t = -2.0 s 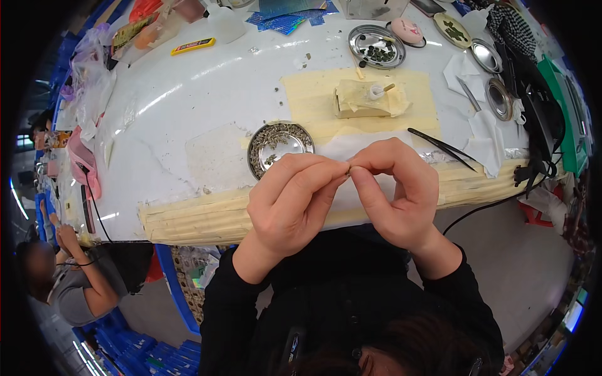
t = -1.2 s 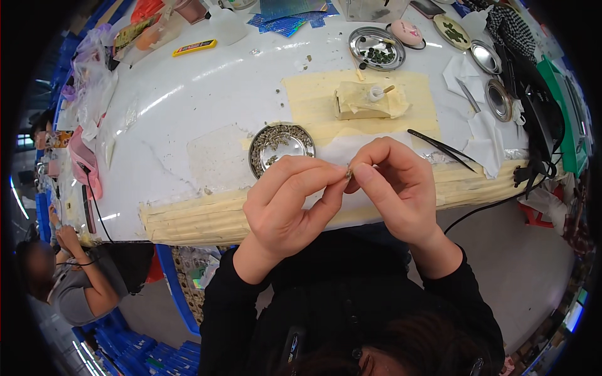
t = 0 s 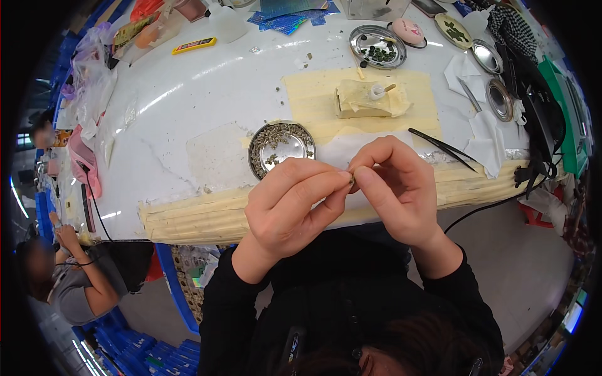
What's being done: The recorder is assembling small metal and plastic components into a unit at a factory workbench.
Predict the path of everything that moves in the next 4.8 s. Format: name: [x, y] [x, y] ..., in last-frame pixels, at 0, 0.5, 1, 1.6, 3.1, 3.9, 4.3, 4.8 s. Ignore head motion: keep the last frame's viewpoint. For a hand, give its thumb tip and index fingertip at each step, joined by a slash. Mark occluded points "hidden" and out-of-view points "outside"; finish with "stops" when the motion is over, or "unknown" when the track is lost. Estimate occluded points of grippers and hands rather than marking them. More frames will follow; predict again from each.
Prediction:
small metal component: [353, 180] [354, 183] [352, 179] [402, 230] [387, 197] [367, 159] stops
left hand: [338, 179]/[343, 171] [339, 180]/[341, 174] [340, 179]/[341, 172] [383, 224]/[389, 223] [373, 205]/[372, 194] [358, 161]/[357, 157] [266, 158]/[263, 154] [277, 162]/[272, 158]
right hand: [356, 176]/[359, 172] [352, 188]/[357, 173] [356, 176]/[356, 167] [396, 229]/[399, 218] [392, 197]/[394, 179] [402, 177]/[406, 169] [406, 179]/[410, 173] [408, 174]/[409, 169]

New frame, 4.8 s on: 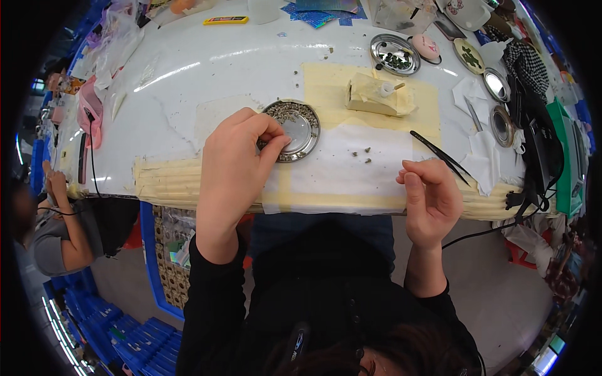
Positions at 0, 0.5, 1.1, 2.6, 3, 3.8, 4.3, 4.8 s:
small metal component: hidden hidden [334, 157] [354, 166] [357, 170] [357, 167] [358, 165] [358, 126]
left hand: [281, 139]/[277, 134] [280, 134]/[273, 129] [312, 146]/[325, 147] [339, 170]/[346, 164] [345, 179]/[352, 166] [348, 179]/[352, 162] [346, 169]/[349, 155] [347, 131]/[349, 121]
right hand: [404, 173]/[406, 167] [401, 172]/[403, 167] [357, 183]/[363, 170] [358, 176]/[364, 165] [363, 171]/[367, 160] [361, 171]/[368, 162] [361, 170]/[367, 159] [415, 97]/[418, 86]

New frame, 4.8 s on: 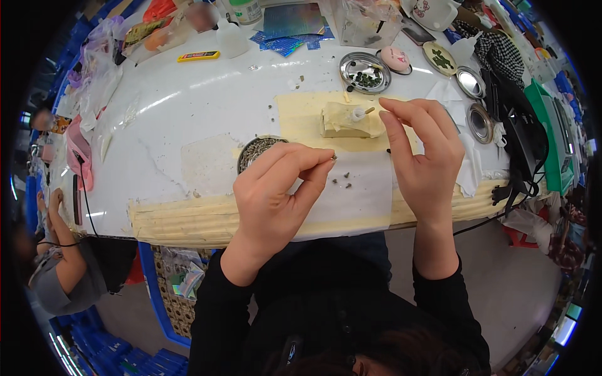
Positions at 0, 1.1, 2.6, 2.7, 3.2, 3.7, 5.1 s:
small metal component: [334, 157] [334, 165] [335, 165] [335, 165] [335, 165] [326, 163] [333, 174]
needle applicator with yellowish handle: [368, 112] [361, 155] [359, 155] [359, 155] [358, 156] [369, 103] [368, 111]
left hand: [324, 163]/[324, 154] [325, 168]/[324, 159] [325, 167]/[325, 158] [325, 168]/[325, 159] [325, 168]/[325, 158] [317, 163]/[316, 155] [322, 176]/[325, 164]
right hand: [386, 118]/[389, 107] [376, 150]/[370, 139] [373, 152]/[368, 140] [374, 151]/[369, 141] [376, 152]/[370, 142] [379, 106]/[382, 98] [340, 175]/[336, 173]

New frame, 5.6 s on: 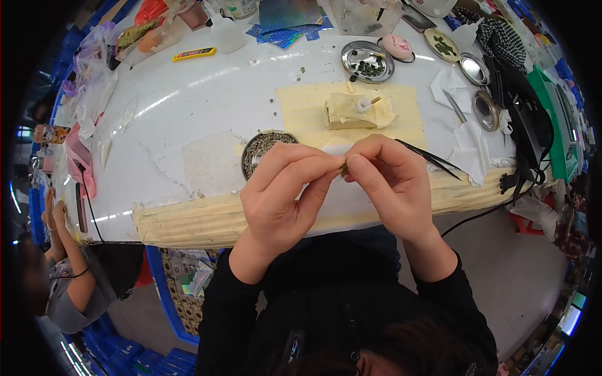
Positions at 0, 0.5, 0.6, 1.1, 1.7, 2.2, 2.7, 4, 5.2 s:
right hand: [351, 164]/[346, 163] [349, 163]/[346, 160] [348, 165]/[345, 162] [350, 160]/[354, 154] [349, 166]/[341, 163] [348, 162]/[349, 160] [350, 165]/[341, 167] [348, 167]/[351, 163] [349, 166]/[349, 164]

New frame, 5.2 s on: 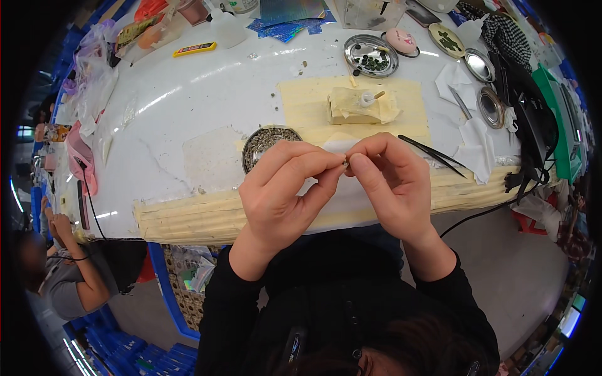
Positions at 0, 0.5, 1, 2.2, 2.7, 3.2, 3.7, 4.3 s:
right hand: [350, 162]/[351, 160] [357, 164]/[354, 161] [354, 161]/[346, 164] [355, 167]/[351, 153] [354, 165]/[348, 152] [352, 168]/[352, 158] [351, 173]/[351, 163] [394, 102]/[395, 89]

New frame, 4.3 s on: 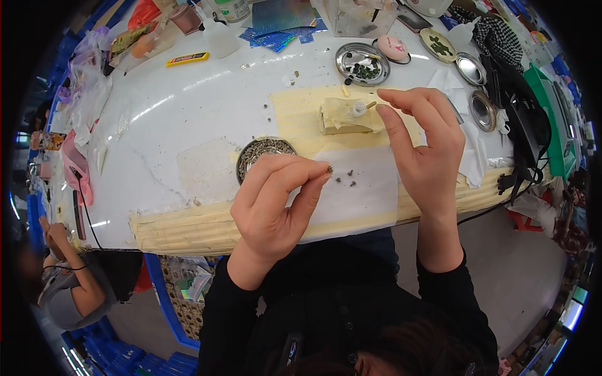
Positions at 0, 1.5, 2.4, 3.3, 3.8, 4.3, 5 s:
needle applicator with yellowish handle: [370, 105] hidden [391, 121] [370, 106] stops

